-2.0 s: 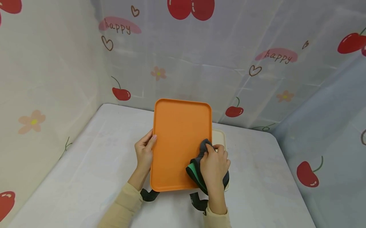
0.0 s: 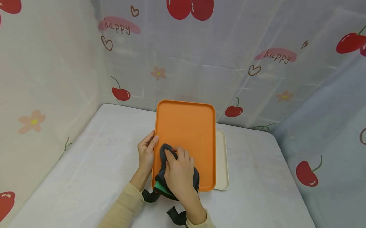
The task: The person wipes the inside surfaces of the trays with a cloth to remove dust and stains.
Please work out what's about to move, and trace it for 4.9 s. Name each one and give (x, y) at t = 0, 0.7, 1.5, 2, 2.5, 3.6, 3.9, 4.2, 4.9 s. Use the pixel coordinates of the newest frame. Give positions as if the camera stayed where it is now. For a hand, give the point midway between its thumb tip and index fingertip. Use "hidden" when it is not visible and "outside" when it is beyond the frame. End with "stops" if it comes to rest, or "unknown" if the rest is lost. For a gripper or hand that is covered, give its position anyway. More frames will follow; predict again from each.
orange tray: (185, 145) (184, 144) (186, 142) (185, 140) (185, 142) (180, 141) stops
dark gray and green cloth: (173, 174) (169, 175) (171, 174) (171, 173) (171, 174) (193, 171) (203, 172) (203, 173) (196, 175)
left hand: (159, 132) (158, 132) (159, 130) (159, 129) (158, 129) (154, 127) stops
right hand: (167, 156) (160, 159) (163, 157) (163, 157) (162, 157) (191, 153) (205, 153) (205, 153) (196, 156)

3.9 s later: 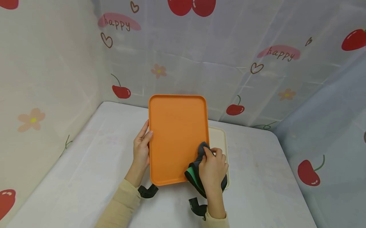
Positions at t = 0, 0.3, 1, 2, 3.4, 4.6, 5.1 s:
dark gray and green cloth: (204, 171) (204, 172) (196, 174) (168, 183) (198, 180) (199, 184) (187, 186)
right hand: (206, 152) (206, 152) (197, 155) (159, 166) (195, 160) (201, 164) (186, 165)

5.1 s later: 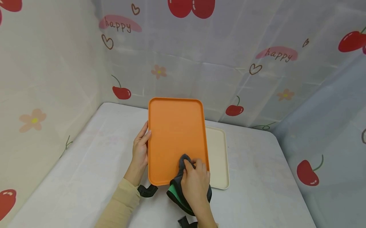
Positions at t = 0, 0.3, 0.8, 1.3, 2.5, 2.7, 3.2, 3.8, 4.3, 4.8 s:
orange tray: (178, 140) (178, 140) (179, 140) (180, 141) (177, 141) (176, 140) (175, 141) (165, 138) (152, 142) (149, 142)
dark gray and green cloth: (188, 186) (180, 186) (169, 189) (167, 191) (190, 194) (199, 192) (210, 192) (221, 183) (245, 181) (249, 179)
left hand: (151, 124) (151, 124) (153, 125) (154, 126) (150, 125) (149, 125) (150, 125) (141, 121) (134, 122) (132, 123)
right hand: (186, 165) (178, 166) (162, 170) (157, 173) (181, 174) (191, 173) (204, 172) (219, 164) (247, 162) (250, 162)

